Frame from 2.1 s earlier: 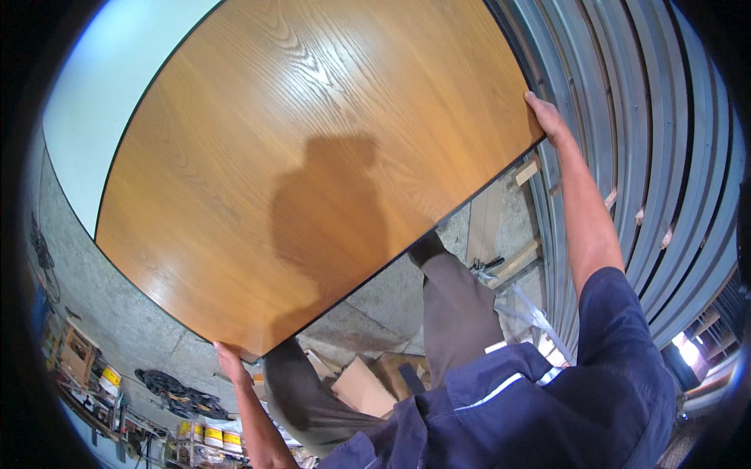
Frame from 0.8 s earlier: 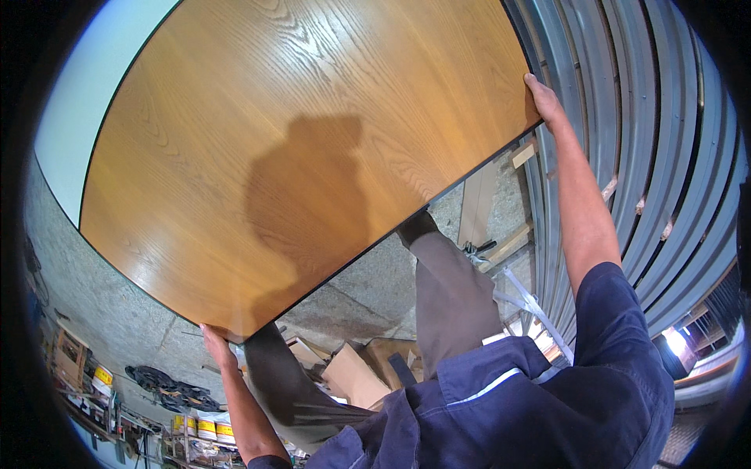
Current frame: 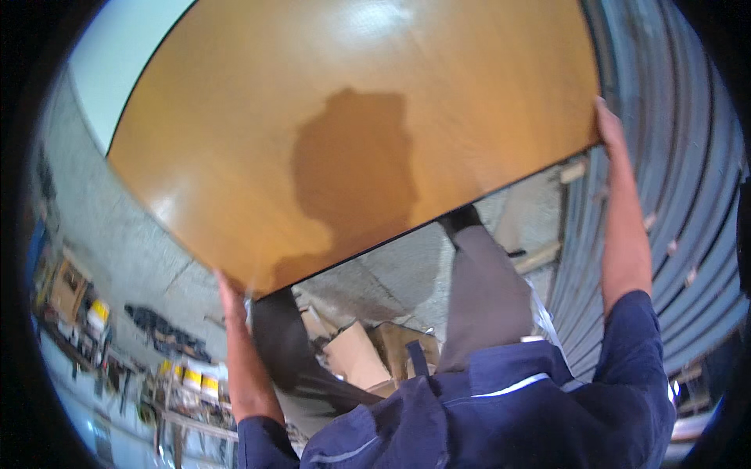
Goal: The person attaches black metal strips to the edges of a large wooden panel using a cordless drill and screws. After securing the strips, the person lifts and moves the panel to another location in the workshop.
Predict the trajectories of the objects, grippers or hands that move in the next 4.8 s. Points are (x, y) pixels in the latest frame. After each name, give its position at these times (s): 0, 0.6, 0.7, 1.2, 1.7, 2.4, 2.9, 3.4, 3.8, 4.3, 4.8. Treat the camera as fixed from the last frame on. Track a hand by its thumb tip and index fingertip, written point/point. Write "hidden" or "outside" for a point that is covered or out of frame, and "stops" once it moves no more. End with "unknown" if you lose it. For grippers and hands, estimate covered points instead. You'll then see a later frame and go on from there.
large wood-grain and white panel: (334, 100) (266, 153) (260, 166) (98, 263) (98, 263) (98, 263) (98, 263) hidden hidden hidden hidden
left hand: (215, 271)/(227, 263) (222, 260)/(234, 260) (220, 261)/(231, 266) (298, 345)/(294, 342) (275, 394)/(263, 383) (266, 406)/(270, 401) (218, 410)/(224, 403) (225, 395)/(230, 390) (237, 426)/(239, 421) (239, 408)/(241, 403) (266, 431)/(267, 427)
right hand: (597, 95)/(592, 102) (612, 97)/(609, 94) (607, 94)/(604, 92) (533, 151)/(534, 164) (214, 350)/(239, 335) (140, 378)/(145, 366) (110, 350)/(110, 340) (147, 395)/(146, 386) (166, 378)/(165, 373) (190, 412)/(189, 409) (197, 404)/(196, 401)

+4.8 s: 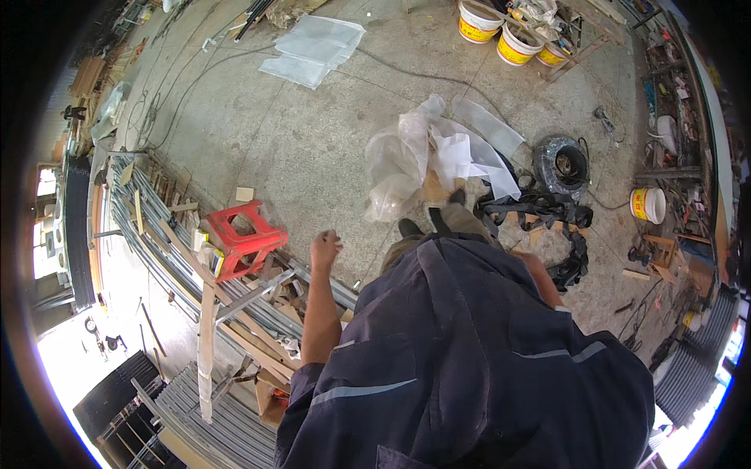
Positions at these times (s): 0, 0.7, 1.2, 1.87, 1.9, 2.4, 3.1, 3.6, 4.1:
left hand: (333, 231)/(334, 234) (365, 294)/(364, 296) (345, 199)/(350, 203) (294, 232)/(301, 234) (280, 230)/(288, 231) (246, 202)/(252, 205) (184, 93)/(193, 92) (138, 60)/(144, 60) (127, 85)/(134, 76)
right hand: (513, 258)/(513, 259) (485, 179)/(489, 185) (493, 153)/(494, 156) (372, 70)/(377, 77) (367, 77)/(372, 83) (388, 124)/(395, 128) (269, 95)/(277, 95) (193, 99)/(200, 102) (136, 119)/(142, 124)

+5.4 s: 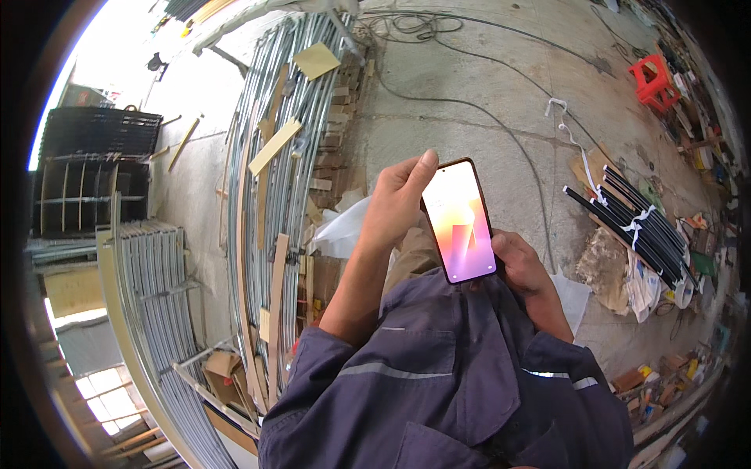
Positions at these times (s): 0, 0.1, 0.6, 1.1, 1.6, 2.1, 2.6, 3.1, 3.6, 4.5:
smartphone: (459, 222) (461, 187) (463, 94) (539, 24) outside outside outside hidden hidden hidden
left hand: (430, 154)/(444, 178) (437, 124)/(446, 153) (469, 47)/(464, 68) (495, 21)/(503, 35) outside outside outside outside outside (513, 34)/(511, 40)
right hand: (498, 229)/(467, 246) (497, 201)/(468, 220) (472, 83)/(464, 91) (549, 23)/(537, 26) outside outside outside outside outside (529, 86)/(529, 94)

